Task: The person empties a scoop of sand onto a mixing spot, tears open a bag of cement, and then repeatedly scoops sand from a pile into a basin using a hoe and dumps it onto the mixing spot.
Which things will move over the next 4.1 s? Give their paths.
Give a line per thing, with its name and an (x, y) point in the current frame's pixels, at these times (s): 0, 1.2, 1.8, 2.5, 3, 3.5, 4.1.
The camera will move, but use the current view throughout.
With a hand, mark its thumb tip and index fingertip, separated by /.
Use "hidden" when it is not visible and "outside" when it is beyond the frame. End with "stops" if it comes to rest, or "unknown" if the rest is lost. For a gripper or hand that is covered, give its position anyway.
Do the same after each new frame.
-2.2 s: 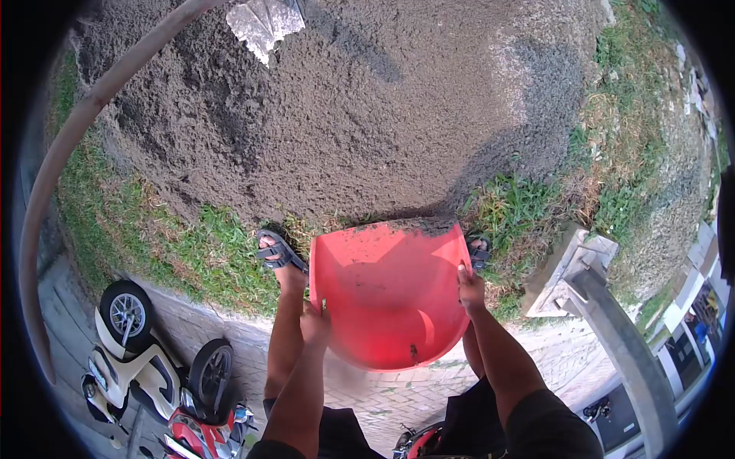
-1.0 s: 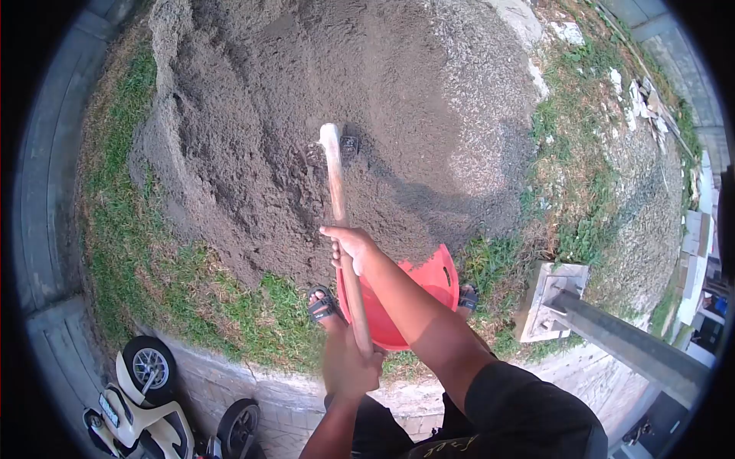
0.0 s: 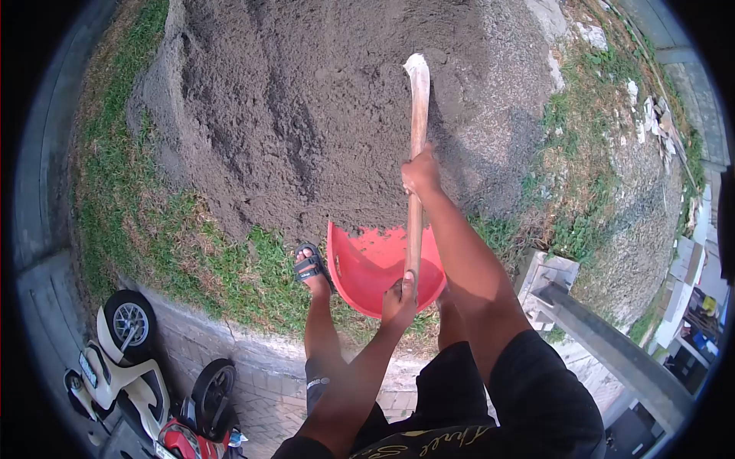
wooden-handled hoe: (418, 161) (411, 102) (404, 225) (354, 148) (392, 286) (353, 183) (362, 163)
left hand: (407, 274)/(414, 294) (403, 215)/(411, 241) (399, 346)/(409, 369) (356, 280)/(372, 304) (391, 404)/(402, 427) (354, 303)/(342, 297) (288, 259)/(304, 249)
right hand: (403, 165)/(422, 154) (396, 102)/(418, 89) (392, 235)/(409, 224) (337, 155)/(360, 139) (382, 302)/(400, 288) (425, 190)/(421, 198) (448, 271)/(454, 276)

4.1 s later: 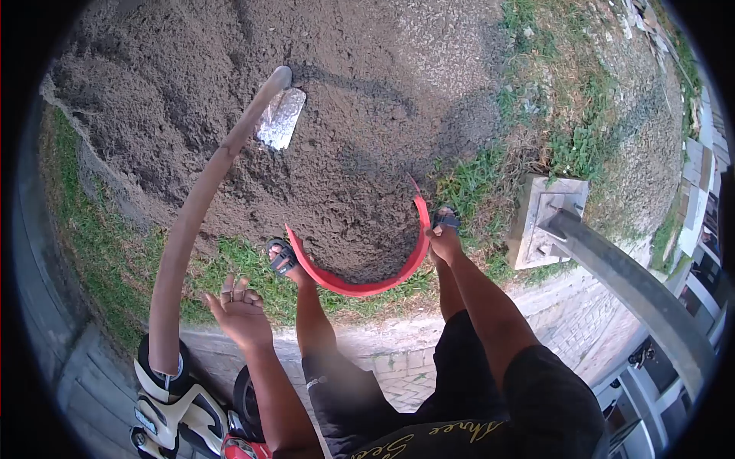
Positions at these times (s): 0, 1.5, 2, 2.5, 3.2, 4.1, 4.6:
red plastic scoop basin: (359, 238) (410, 321) (584, 392) (560, 415) (598, 390) (638, 350) (654, 329)
left hand: (212, 296)/(229, 275) (284, 390)/(308, 392) (629, 415)/(608, 425) (611, 399)/(600, 404) (626, 380)/(620, 383) (652, 343)/(648, 344) (663, 323)/(659, 326)
right hand: (424, 232)/(436, 232) (544, 384)/(515, 393) (590, 448)/(575, 444) outside/(549, 453) (593, 420)/(588, 415) (637, 368)/(633, 365) (654, 343)/(651, 342)

